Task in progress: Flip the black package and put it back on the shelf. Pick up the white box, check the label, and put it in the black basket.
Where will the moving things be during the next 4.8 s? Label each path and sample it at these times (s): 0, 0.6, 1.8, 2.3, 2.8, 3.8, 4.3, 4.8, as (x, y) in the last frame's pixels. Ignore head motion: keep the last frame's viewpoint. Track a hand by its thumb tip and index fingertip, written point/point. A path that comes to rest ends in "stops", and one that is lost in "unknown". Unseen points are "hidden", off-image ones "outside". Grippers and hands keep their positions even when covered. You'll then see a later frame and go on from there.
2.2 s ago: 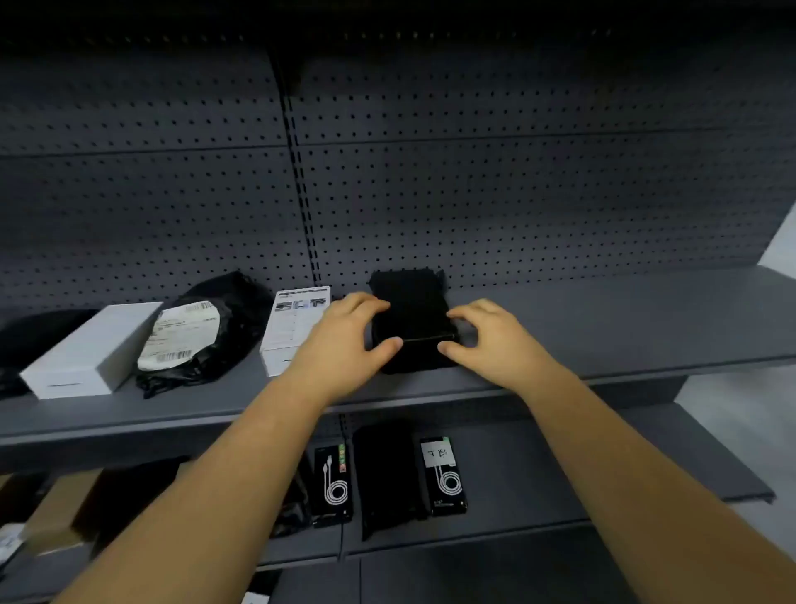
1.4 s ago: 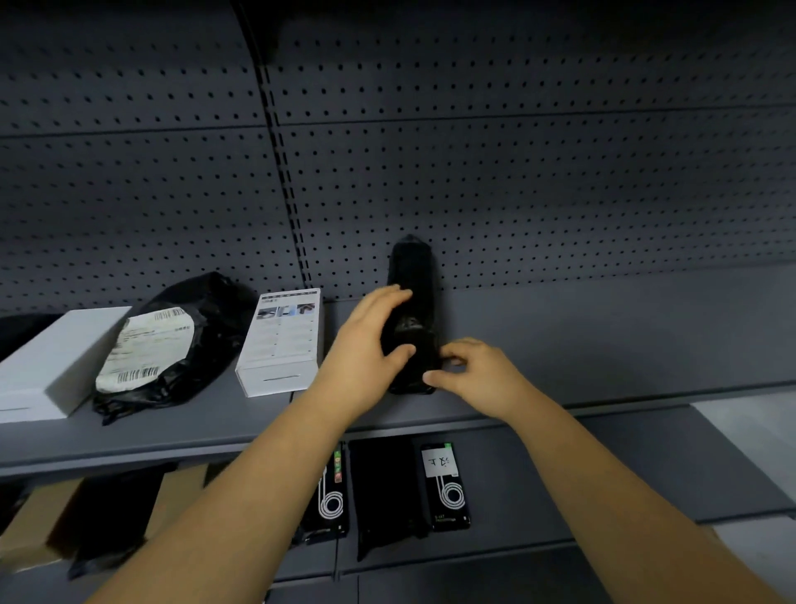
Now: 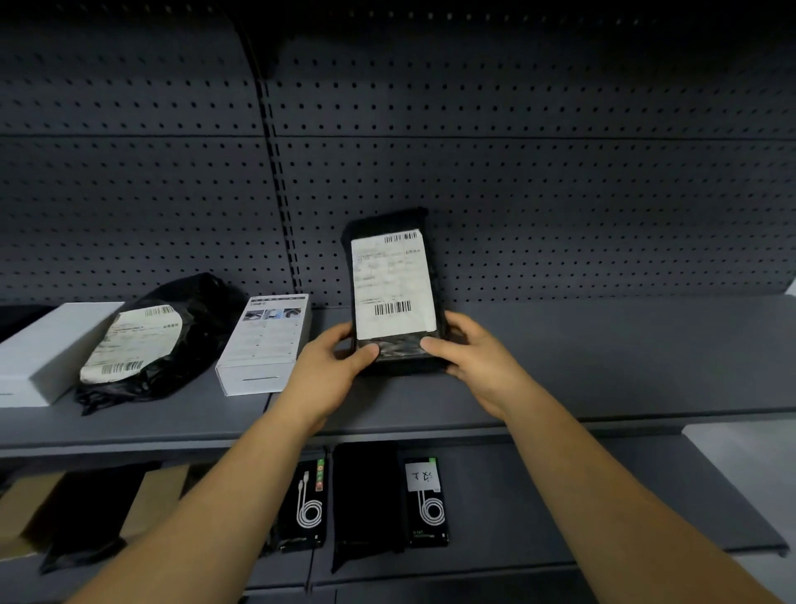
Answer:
long black package with white label: (393, 290) (378, 243) (418, 328) (436, 328) stops
white box with red-marked label: (265, 342) (265, 342) (265, 342) (266, 341) (247, 333) (294, 330) (261, 299) (264, 340)
left hand: (379, 345)/(368, 322) (349, 337)/(336, 293) (321, 333)/(312, 309) (233, 373)/(221, 329) (226, 353)/(217, 306) (260, 351)/(265, 336) (219, 302)/(202, 250) (224, 324)/(242, 291)
right hand: (419, 342)/(430, 313) (403, 342)/(416, 289) (421, 313)/(431, 285) (276, 349)/(289, 334) (272, 318)/(277, 333) (308, 350)/(309, 359) (301, 324)/(300, 296) (301, 317)/(289, 289)

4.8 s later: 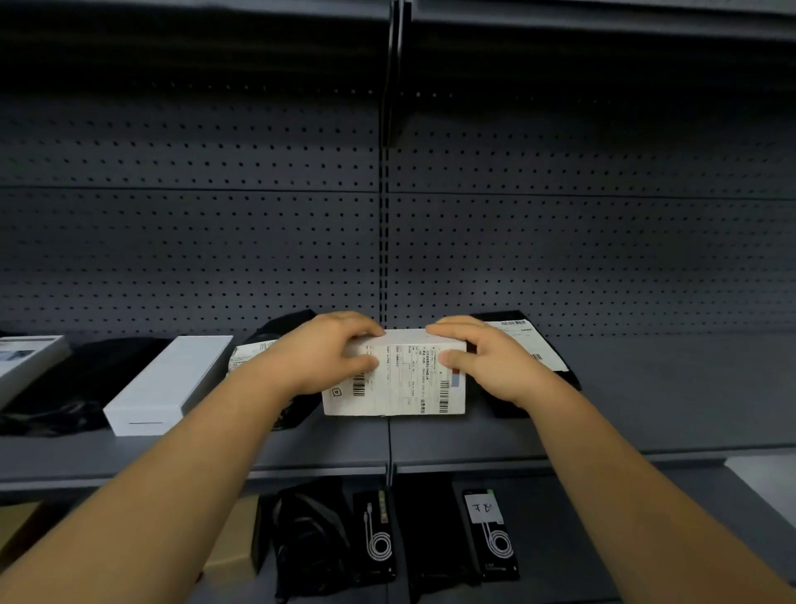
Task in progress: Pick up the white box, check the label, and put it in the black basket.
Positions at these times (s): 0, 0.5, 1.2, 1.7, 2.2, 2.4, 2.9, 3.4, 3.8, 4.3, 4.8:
white box with red-marked label: (394, 374) (381, 411) (399, 399) (380, 315) (355, 307) (350, 322) outside hidden hidden hidden hidden
left hand: (376, 359)/(384, 330) (360, 351)/(358, 344) (379, 387)/(373, 388) (350, 331)/(344, 311) (294, 348)/(293, 324) (278, 361)/(285, 335) (508, 592)/(536, 539) unknown
right hand: (439, 354)/(424, 328) (421, 356)/(434, 331) (423, 389)/(421, 365) (412, 356)/(398, 354) (388, 351)/(372, 345) (373, 370)/(364, 364) outside unknown

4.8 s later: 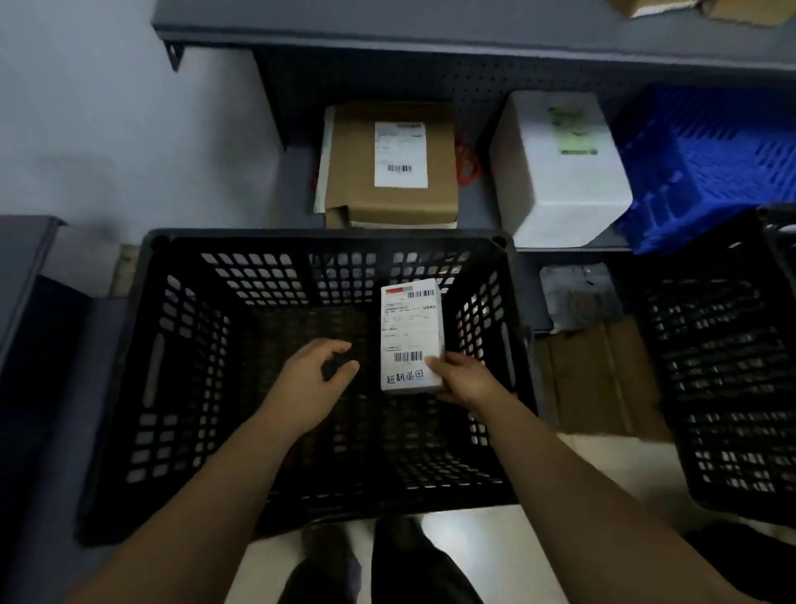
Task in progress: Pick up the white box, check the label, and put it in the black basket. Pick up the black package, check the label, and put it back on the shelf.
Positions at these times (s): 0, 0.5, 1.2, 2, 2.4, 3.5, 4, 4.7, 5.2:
white box with red-marked label: (412, 336) (424, 339) (420, 362) (420, 362) hidden hidden hidden hidden hidden
left hand: (356, 365)/(351, 347) (350, 352)/(346, 340) (278, 357)/(275, 323) unknown
right hand: (427, 358)/(426, 358) (444, 361)/(444, 357) (386, 351)/(397, 309) unknown

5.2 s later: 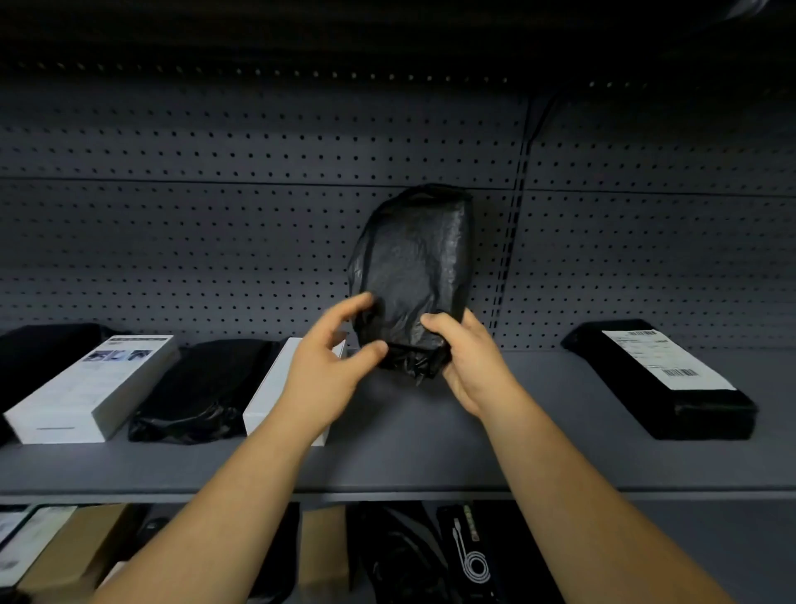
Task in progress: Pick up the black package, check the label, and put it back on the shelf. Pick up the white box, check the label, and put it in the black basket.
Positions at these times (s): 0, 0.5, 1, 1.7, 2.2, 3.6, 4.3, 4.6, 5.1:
crumpled black package with white label: (413, 280) (372, 281) (438, 275) (445, 328) (445, 370) (456, 374) stops
plain white box with shipping label: (276, 389) (276, 389) (276, 389) (276, 389) (276, 389) (321, 381) (326, 285) (347, 343) (333, 289)
left hand: (385, 346)/(371, 295) (368, 329)/(364, 314) (396, 340)/(378, 294) (378, 358)/(365, 333) (319, 382)/(306, 352) (330, 405)/(335, 380) (314, 342)/(287, 276) (319, 320)/(318, 270) (291, 305)/(292, 280)
right hand: (419, 318)/(416, 297) (435, 320)/(443, 292) (441, 314)/(432, 302) (453, 355)/(454, 356) (432, 357)/(448, 332) (358, 370)/(354, 386) (363, 330)/(373, 301) (388, 335)/(370, 300) (392, 286)/(414, 244)

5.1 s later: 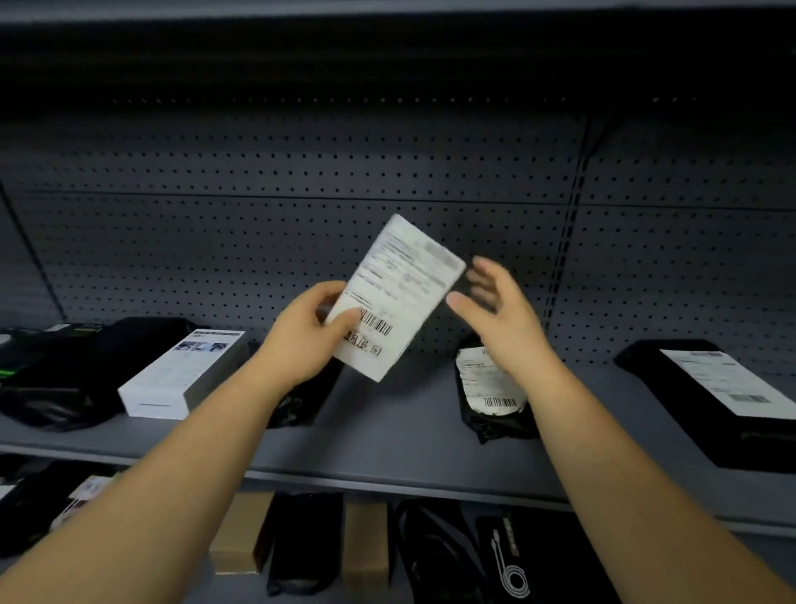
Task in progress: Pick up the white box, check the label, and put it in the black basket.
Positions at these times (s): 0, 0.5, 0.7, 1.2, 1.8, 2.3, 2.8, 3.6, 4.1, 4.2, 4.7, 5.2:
plain white box with shipping label: (394, 296) (372, 285) (365, 295) (330, 317) hidden hidden hidden hidden hidden hidden hidden hidden
left hand: (356, 309)/(358, 286) (341, 313)/(342, 304) (306, 334)/(307, 311) (245, 368)/(264, 331) unknown
right hand: (448, 296)/(469, 257) (407, 336)/(393, 329) (403, 343)/(386, 337) (356, 377)/(347, 370) unknown

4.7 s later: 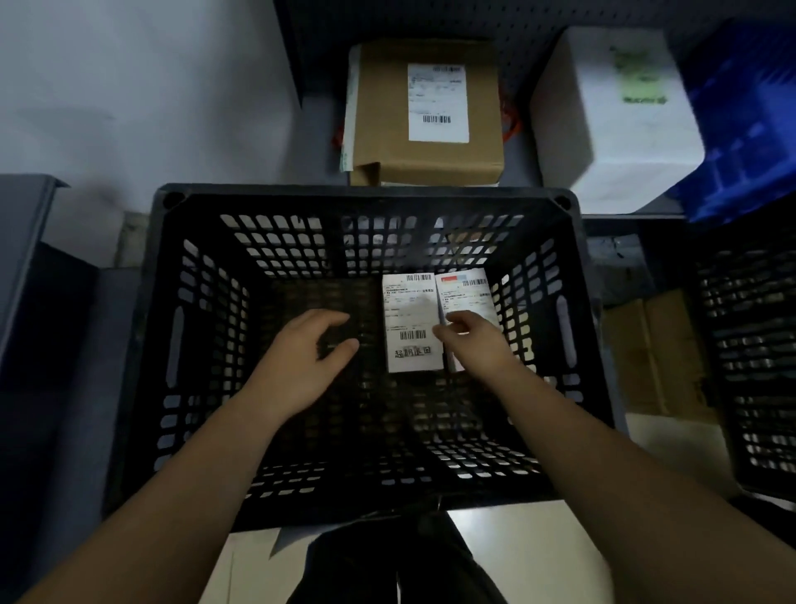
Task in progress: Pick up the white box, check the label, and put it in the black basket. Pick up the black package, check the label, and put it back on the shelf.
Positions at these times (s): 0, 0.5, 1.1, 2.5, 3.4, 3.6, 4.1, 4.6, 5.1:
left hand: (356, 339)/(352, 314) outside/(51, 580) unknown
right hand: (434, 326)/(445, 317) (306, 548)/(286, 419) unknown

